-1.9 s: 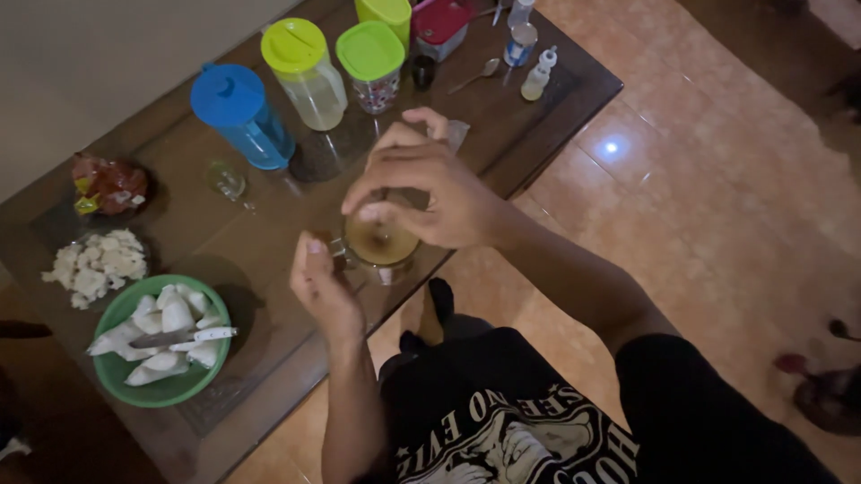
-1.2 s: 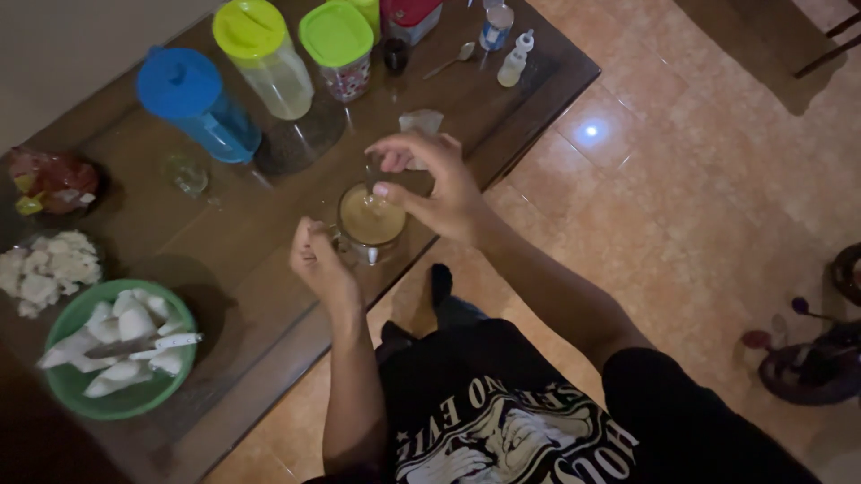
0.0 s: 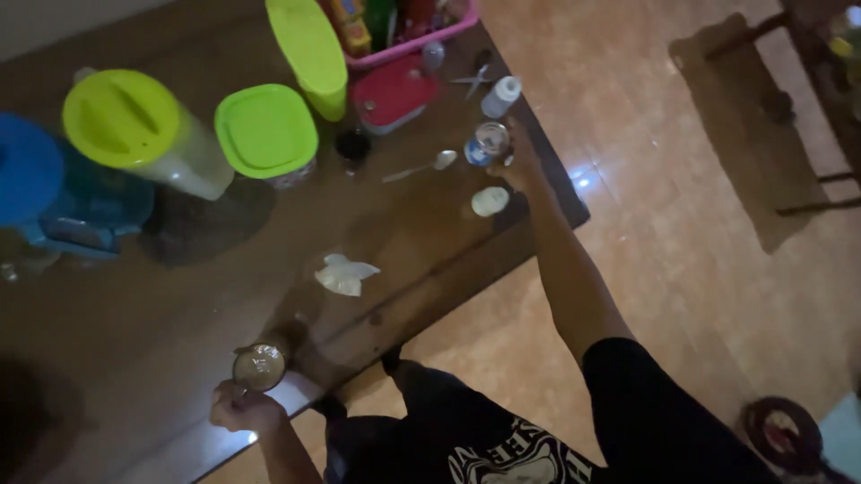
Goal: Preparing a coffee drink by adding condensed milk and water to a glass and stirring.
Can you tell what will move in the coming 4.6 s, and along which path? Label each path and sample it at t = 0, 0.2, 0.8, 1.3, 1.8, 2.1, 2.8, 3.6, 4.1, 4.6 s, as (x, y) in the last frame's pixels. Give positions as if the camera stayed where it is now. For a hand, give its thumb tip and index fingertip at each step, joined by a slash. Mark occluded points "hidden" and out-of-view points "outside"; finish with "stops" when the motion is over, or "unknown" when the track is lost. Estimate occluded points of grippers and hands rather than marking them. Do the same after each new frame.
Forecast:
glass mug of coffee: (260, 366) (263, 349) (254, 350) stops
blue and white condensed milk can: (487, 144) (485, 137) (429, 182) (246, 401) (234, 416) (255, 380) (264, 350) (239, 365) stops
left hand: (227, 396)/(240, 403) (237, 389)/(247, 393) (230, 351)/(244, 349) (180, 394)/(173, 385) (170, 455)/(169, 446) (166, 472)/(168, 465) (166, 475)/(166, 469) (166, 468)/(169, 461) (164, 466)/(166, 461) (158, 468)/(159, 464)
right hand: (488, 170)/(508, 118) (475, 159)/(489, 116) (423, 203)/(439, 150) (267, 374)/(261, 331) (259, 378)/(235, 358) (286, 353)/(246, 335) (289, 328)/(256, 307) (274, 339)/(230, 319) (274, 339)/(225, 321) (272, 341)/(229, 326)

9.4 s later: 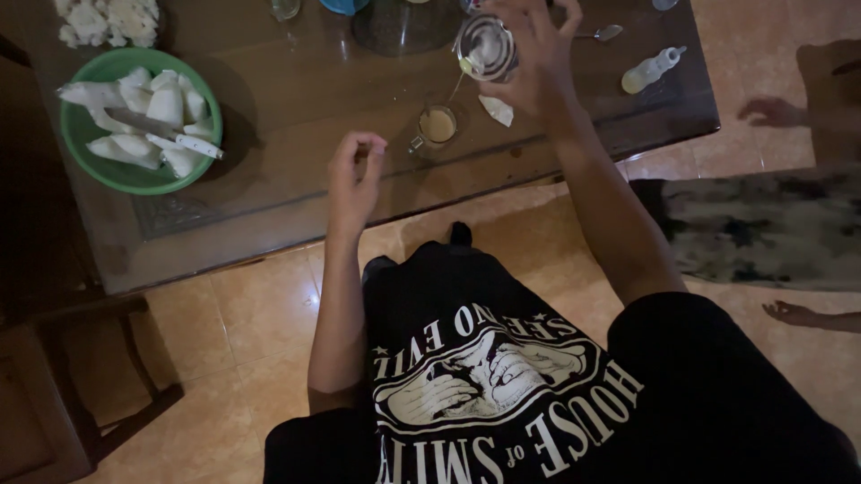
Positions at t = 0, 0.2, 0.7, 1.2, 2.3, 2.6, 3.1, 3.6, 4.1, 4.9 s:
glass mug of coffee: (436, 126) (436, 126) (436, 126) (436, 126) (436, 126) (436, 126) (436, 126) (436, 126) (433, 142) (364, 128)
blue and white condensed milk can: (486, 48) (485, 50) (485, 52) (494, 44) (505, 49) (538, 65) (569, 107) (563, 120) (580, 116) (580, 116)
left hand: (378, 147)/(379, 144) (381, 148)/(381, 144) (380, 147)/(380, 145) (379, 148)/(379, 144) (382, 148)/(383, 145) (386, 149)/(388, 146) (392, 168)/(376, 146) (410, 164)/(392, 153) (413, 172)/(402, 151) (375, 173)/(352, 133)
right hand: (481, 90)/(491, 18) (477, 83)/(491, 19) (474, 89)/(489, 19) (477, 83)/(493, 14) (500, 78)/(519, 2) (529, 87)/(553, 33) (553, 111)/(586, 94) (548, 130)/(580, 107) (497, 133)/(517, 96) (386, 138)/(389, 127)

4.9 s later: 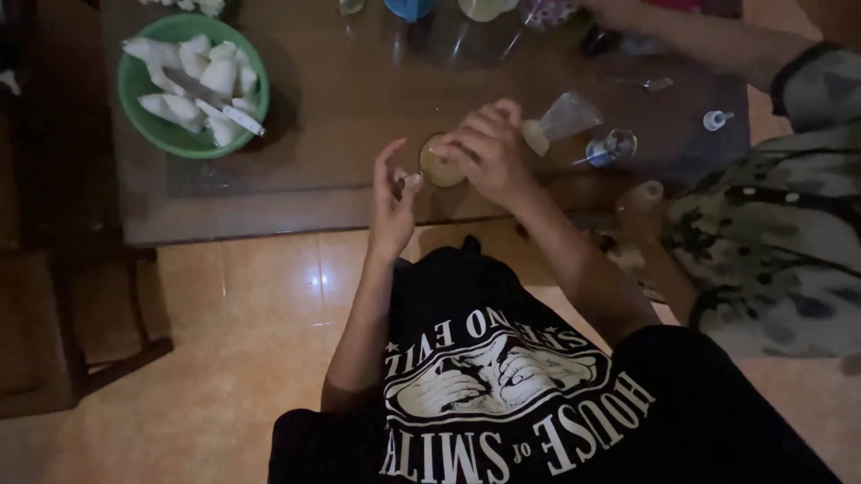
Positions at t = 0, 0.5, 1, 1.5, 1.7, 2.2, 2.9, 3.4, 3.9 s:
glass mug of coffee: (443, 161) (436, 183) (426, 206) (435, 205) (438, 198) (429, 190) (430, 203) (419, 204) (417, 201)
metal stirring spoon: hidden (425, 163) (422, 149) (426, 137) (422, 130) (413, 131) (408, 133) (410, 134) (401, 134)
left hand: (420, 180)/(406, 142) (403, 174)/(387, 170) (385, 171)/(371, 168) (379, 161)/(363, 160) (374, 148)/(357, 149) (368, 135)/(351, 138) stops
right hand: (438, 153)/(442, 143) (422, 151)/(427, 138) (417, 137)/(421, 124) (416, 123)/(422, 112) (410, 119)/(417, 108) (403, 117)/(404, 105) (407, 113)/(409, 101) (397, 115)/(401, 103) (396, 131)/(393, 115)

